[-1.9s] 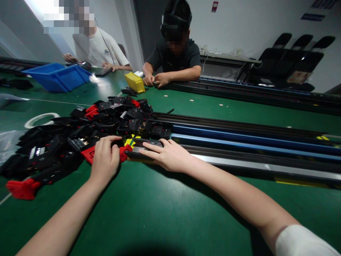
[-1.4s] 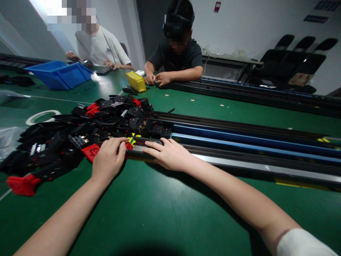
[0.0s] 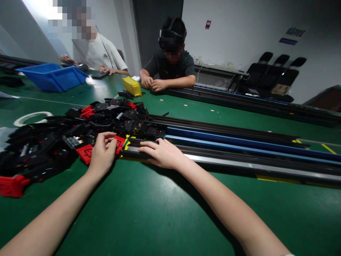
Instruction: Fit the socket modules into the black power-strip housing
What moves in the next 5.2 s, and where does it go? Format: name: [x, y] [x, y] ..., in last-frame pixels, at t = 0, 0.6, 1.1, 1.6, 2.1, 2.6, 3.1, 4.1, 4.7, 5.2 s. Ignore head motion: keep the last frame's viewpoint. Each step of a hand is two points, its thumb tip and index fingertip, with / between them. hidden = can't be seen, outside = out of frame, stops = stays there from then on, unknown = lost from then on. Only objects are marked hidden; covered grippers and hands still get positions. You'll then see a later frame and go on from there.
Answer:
red socket module: [119, 144] [119, 144] [121, 143] [128, 144] [135, 146] [137, 147] [137, 147] [144, 147] [149, 151] [151, 152]
gray socket module: hidden hidden hidden hidden hidden hidden hidden [179, 149] [184, 151] [187, 151]
left hand: [116, 139]/[115, 134] [112, 135]/[123, 136] [116, 136]/[123, 136] [125, 141]/[130, 137] [128, 143]/[130, 143] [125, 142]/[130, 143] [125, 142]/[129, 145] [127, 143]/[130, 146] stops
right hand: [147, 160]/[139, 150] [147, 160]/[139, 150] [147, 160]/[139, 150] [148, 160]/[138, 145] [149, 161]/[140, 140] [149, 161]/[136, 147] [147, 158]/[135, 150] [147, 159]/[142, 150] [148, 158]/[147, 151] [147, 157]/[149, 150]

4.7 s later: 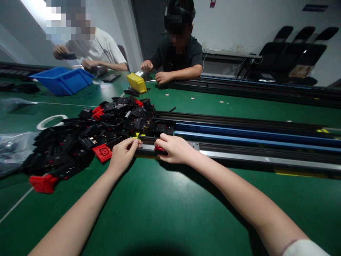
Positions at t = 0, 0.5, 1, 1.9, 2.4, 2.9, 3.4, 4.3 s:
red socket module: [159, 148] [162, 149] [162, 148] [164, 142] stops
left hand: [139, 141]/[142, 144] [138, 141]/[141, 145] [131, 139]/[129, 133] [134, 142]/[136, 129] [134, 143]/[136, 129] [134, 144]/[138, 130] [136, 142]/[136, 129] [133, 144]/[135, 133]

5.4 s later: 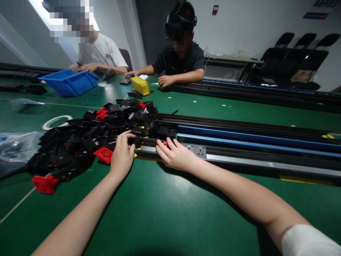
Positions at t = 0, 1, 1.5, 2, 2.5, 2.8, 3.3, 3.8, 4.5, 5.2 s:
gray socket module: [132, 141] [131, 143] [129, 140] [133, 141] [135, 144] [133, 143] [137, 145] [142, 146] [142, 145] [149, 147]
left hand: [133, 144]/[135, 138] [135, 145]/[131, 139] [133, 139]/[127, 133] [135, 138]/[133, 137] [135, 138]/[135, 140] [134, 137]/[134, 135] [137, 137]/[139, 137] [142, 140]/[143, 135] [146, 144]/[138, 143] [147, 144]/[150, 145]
right hand: [164, 157]/[157, 147] [163, 157]/[157, 147] [164, 157]/[157, 148] [163, 157]/[157, 148] [164, 157]/[157, 148] [164, 157]/[157, 148] [161, 158]/[156, 141] [159, 158]/[160, 139] [159, 157]/[160, 136] [162, 159]/[152, 139]

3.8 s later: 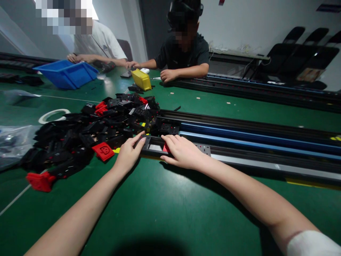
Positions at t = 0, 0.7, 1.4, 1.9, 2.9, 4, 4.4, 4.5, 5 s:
gray socket module: [143, 144] [143, 143] [151, 145] [156, 145] [160, 146] stops
left hand: [143, 138]/[144, 132] [148, 142]/[139, 140] [149, 141]/[151, 143] [140, 136]/[144, 140] [138, 136]/[142, 139] [141, 143]/[140, 142] [141, 142]/[143, 140] [138, 141]/[140, 138] [131, 142]/[130, 135]
right hand: [161, 157]/[162, 137] [161, 156]/[163, 134] [164, 158]/[154, 137] [163, 157]/[152, 139] [165, 157]/[155, 149] stops

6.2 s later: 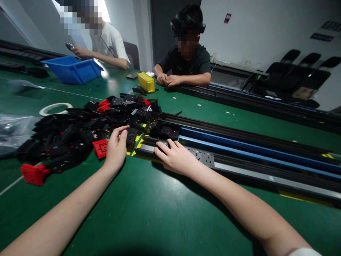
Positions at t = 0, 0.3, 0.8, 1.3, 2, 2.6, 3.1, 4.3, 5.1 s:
gray socket module: [208, 159] [208, 159] [208, 159] [208, 159] [208, 159] [208, 159] [208, 159] [211, 158] [220, 162]
gray socket module: [197, 155] [197, 155] [197, 155] [197, 155] [197, 155] [197, 155] [197, 155] [200, 155] [208, 158]
gray socket module: hidden hidden hidden hidden hidden hidden hidden [190, 150] [196, 154]
gray socket module: [131, 137] [133, 140] [134, 140] [136, 141] [144, 143] [150, 145] [152, 147] [156, 145] [162, 146]
left hand: [126, 131]/[128, 128] [126, 133]/[133, 131] [128, 132]/[135, 133] [132, 134]/[138, 134] [144, 141]/[145, 133] [146, 143]/[142, 140] [147, 146]/[149, 142] [141, 141]/[142, 143] [139, 139]/[140, 140]
right hand: [164, 159]/[155, 150] [164, 159]/[155, 150] [164, 159]/[155, 151] [164, 159]/[155, 150] [162, 160]/[162, 139] [162, 160]/[161, 140] [161, 159]/[160, 140] [161, 163]/[152, 149] [163, 161]/[153, 148]

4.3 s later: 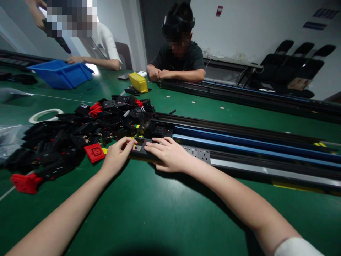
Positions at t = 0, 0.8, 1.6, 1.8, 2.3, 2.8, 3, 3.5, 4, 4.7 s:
gray socket module: [204, 155] [213, 158] stops
gray socket module: [192, 152] [201, 155] stops
gray socket module: [183, 148] [190, 152] stops
gray socket module: hidden hidden [124, 135] [124, 136] [125, 137] [128, 138] [128, 139] [127, 137] [122, 137] [126, 142]
left hand: [134, 142]/[136, 144] [132, 141]/[134, 142] [124, 141]/[120, 133] [126, 141]/[120, 134] [128, 141]/[120, 133] [134, 144]/[126, 133] [134, 144]/[127, 135] [131, 142]/[121, 136] [121, 137]/[119, 131] [122, 136]/[126, 133]

